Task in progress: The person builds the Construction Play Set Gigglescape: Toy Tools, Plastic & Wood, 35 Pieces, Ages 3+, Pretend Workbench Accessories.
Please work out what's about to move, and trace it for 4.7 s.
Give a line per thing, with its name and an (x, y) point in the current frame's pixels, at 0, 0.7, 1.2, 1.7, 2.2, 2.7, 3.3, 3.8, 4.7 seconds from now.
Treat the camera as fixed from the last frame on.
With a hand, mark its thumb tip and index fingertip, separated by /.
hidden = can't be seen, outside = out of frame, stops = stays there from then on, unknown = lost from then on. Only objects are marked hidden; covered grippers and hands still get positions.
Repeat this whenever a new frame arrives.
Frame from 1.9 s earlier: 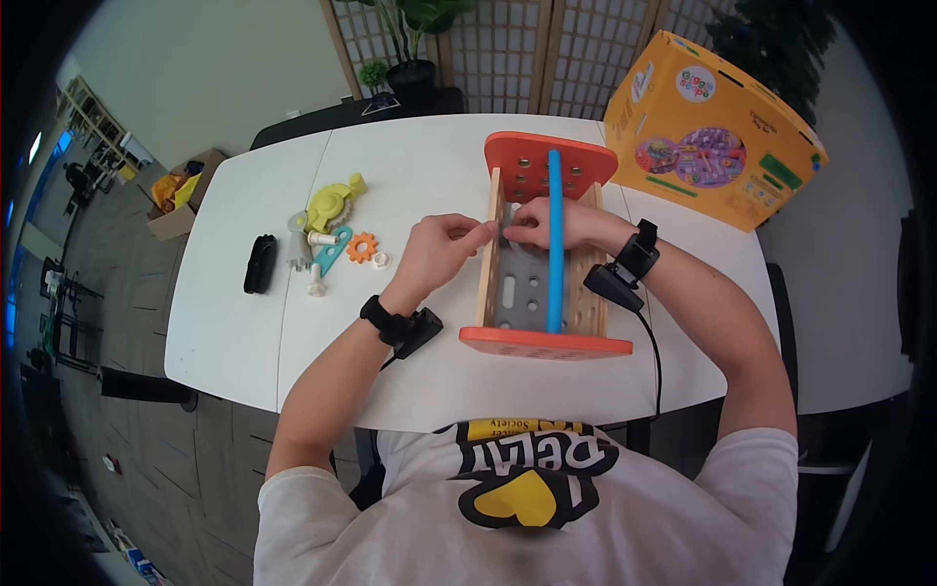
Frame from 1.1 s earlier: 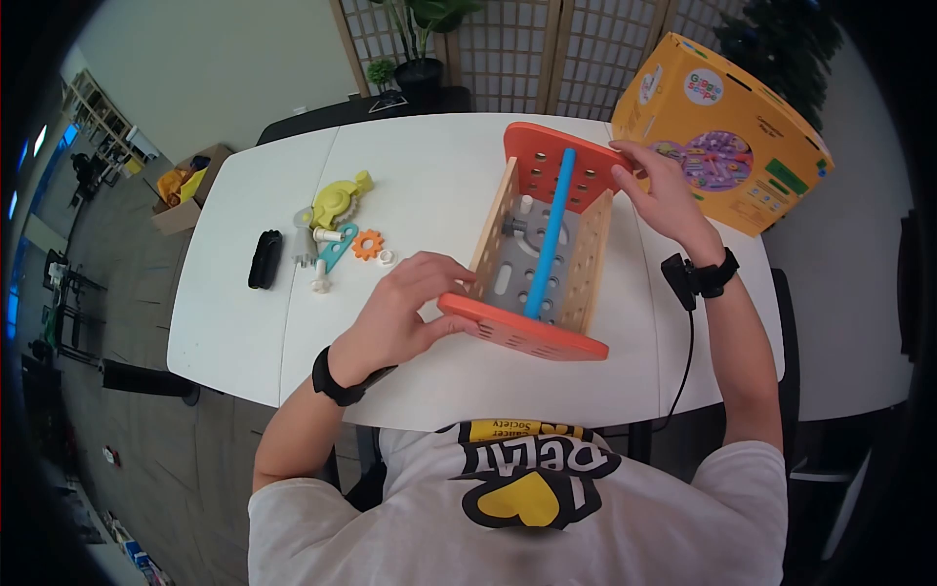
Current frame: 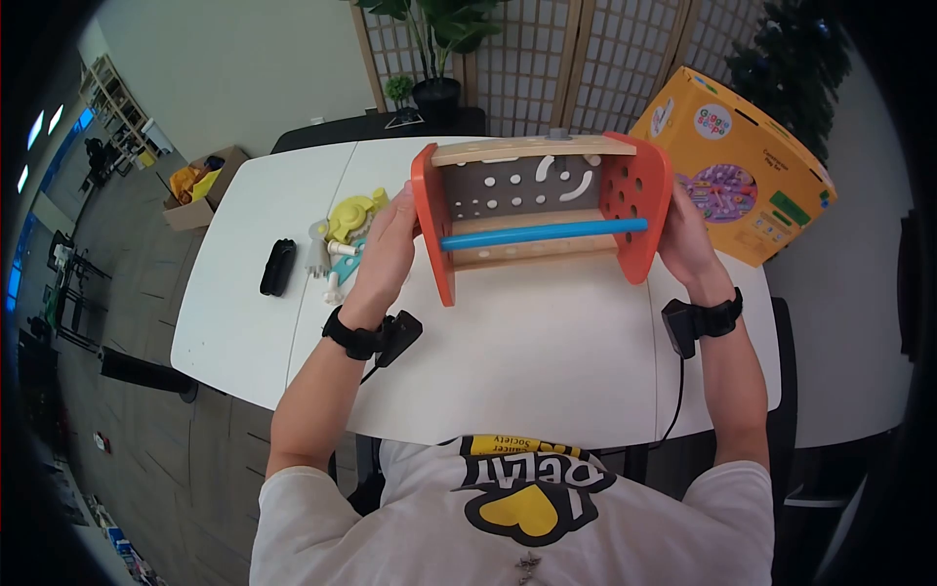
orange gear: (379, 259) (379, 259) (379, 259) (379, 259) (379, 259) (366, 247) (343, 226) (369, 229) (513, 282)
white toy bolt: (341, 249) (341, 249) (341, 249) (341, 243) (341, 237) (341, 230) (334, 239) (380, 214) (513, 269)
left hand: (406, 185)/(436, 182) (427, 230)/(444, 184) (427, 243)/(445, 211) (347, 247)/(352, 238) (343, 248)/(345, 240) (340, 233)/(335, 226) (336, 249)/(333, 230) (361, 236)/(350, 231) (508, 300)/(492, 275)
right hand: (673, 168)/(631, 166) (613, 267)/(627, 186) (615, 268)/(627, 210) (616, 238)/(620, 201) (397, 307)/(391, 271) (380, 273)/(378, 255) (356, 225)/(340, 205) (391, 230)/(390, 204) (520, 297)/(524, 271)

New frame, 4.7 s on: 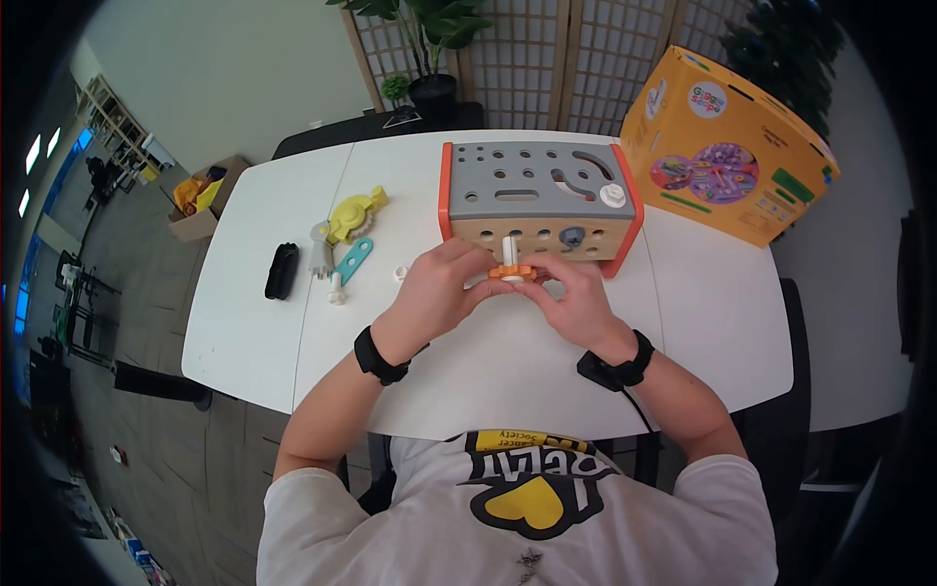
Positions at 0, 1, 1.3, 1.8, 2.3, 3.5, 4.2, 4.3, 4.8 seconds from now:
wooden toy workbench with orange ends: (539, 202) (539, 202) (539, 200) (539, 201) (535, 195) (506, 227) stops
yellow toy circular saw: (348, 220) (348, 220) (348, 220) (348, 220) (348, 220) (349, 143) (429, 171) stops
orange gear: (511, 272) (517, 245) (521, 248) (529, 244) (521, 239) (499, 274) stops
white toy bolt: (509, 259) (517, 251) (518, 255) (521, 250) (515, 247) (502, 284) stops
left hand: (506, 291)/(489, 267) (513, 270)/(527, 203) (522, 271)/(532, 203) (530, 263)/(530, 204) (515, 260)/(521, 205) (342, 162)/(324, 132) (429, 193)/(413, 133) (430, 194)/(414, 134) (398, 193)/(394, 138)
right hand: (518, 287)/(521, 261) (527, 258)/(527, 235) (540, 256)/(529, 238) (544, 257)/(536, 230) (587, 223)/(583, 206) (572, 238)/(559, 202) (572, 238)/(560, 202) unknown

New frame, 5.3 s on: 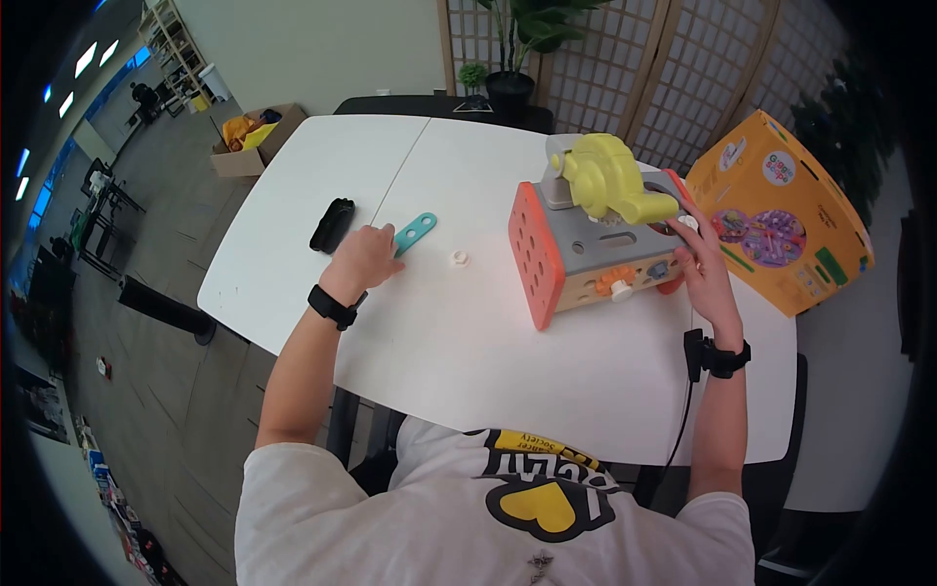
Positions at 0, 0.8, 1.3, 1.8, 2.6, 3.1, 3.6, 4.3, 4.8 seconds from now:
yellow toy circular saw: (599, 177) (600, 178) (595, 178) (536, 98) (532, 148) stops
orange gear: (615, 281) (617, 281) (615, 282) (590, 207) (576, 194) stops
white toy bolt: (621, 290) (621, 290) (620, 290) (595, 201) (577, 183) stops
white toy bolt: hidden (509, 223) (508, 213) (506, 203) (523, 245) stops
white toy nut: (458, 258) hidden hidden hidden hidden hidden (522, 221) (545, 251) (531, 245)
left hand: (398, 265)/(384, 250) (513, 237)/(513, 217) (542, 317)/(557, 218) (519, 230)/(503, 170) (494, 207)/(486, 192) (459, 246)/(471, 233) (524, 240)/(514, 226) (484, 221)/(483, 217) (497, 236)/(492, 235)
right hand: (678, 248)/(665, 216) (679, 248)/(667, 217) (681, 260)/(681, 239) (697, 237)/(689, 216) (703, 228)/(684, 217) (645, 268)/(640, 244) (559, 255)/(542, 216) (550, 264)/(552, 248) (535, 251)/(534, 241)

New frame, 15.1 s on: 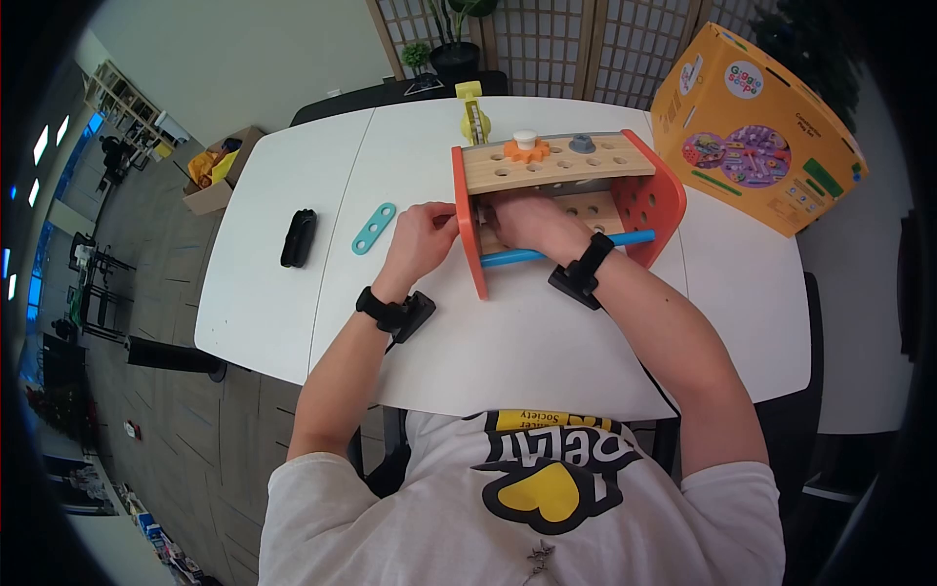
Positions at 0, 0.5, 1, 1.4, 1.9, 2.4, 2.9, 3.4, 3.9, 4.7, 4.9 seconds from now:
wooden toy workbench with orange ends: (562, 204) (562, 204) (562, 204) (562, 204) (562, 204) (562, 204) (565, 201) (562, 173) (549, 175) stops
yellow toy circular saw: (473, 116) (473, 116) (473, 116) (473, 116) (473, 116) (473, 116) (473, 116) (462, 70) (463, 72) (471, 108) (471, 108)
orange gear: (526, 149) (526, 149) (526, 149) (526, 149) (526, 149) (526, 149) (526, 149) (532, 136) (527, 199) (532, 218) (532, 218)
white toy bolt: (526, 139) (526, 139) (526, 139) (526, 139) (526, 139) (526, 139) (526, 139) (532, 128) (529, 208) (536, 229) (536, 229)
white toy bolt: (477, 217) (477, 217) (476, 218) hidden hidden hidden (438, 163) stops
teal three-hole strip: (373, 229) (373, 229) (373, 229) (373, 229) (373, 229) (373, 229) (373, 229) (373, 229) (373, 229) (377, 225) (376, 194)
left hand: (463, 218)/(456, 214) (462, 219)/(457, 214) (462, 218)/(457, 214) (461, 219)/(456, 214) (461, 220)/(456, 214) (460, 219)/(456, 214) (449, 166)/(463, 196) (460, 182)/(456, 161) (459, 235)/(453, 154) (375, 248)/(364, 229) (372, 219)/(367, 199)
right hand: (498, 219)/(490, 211) (496, 224)/(491, 211) (498, 222)/(491, 214) (491, 221)/(486, 211) (493, 220)/(485, 209) (502, 220)/(498, 216) (678, 124)/(677, 139) (659, 144)/(639, 142) (647, 193)/(642, 172) (644, 206)/(639, 183) (644, 198)/(637, 176)

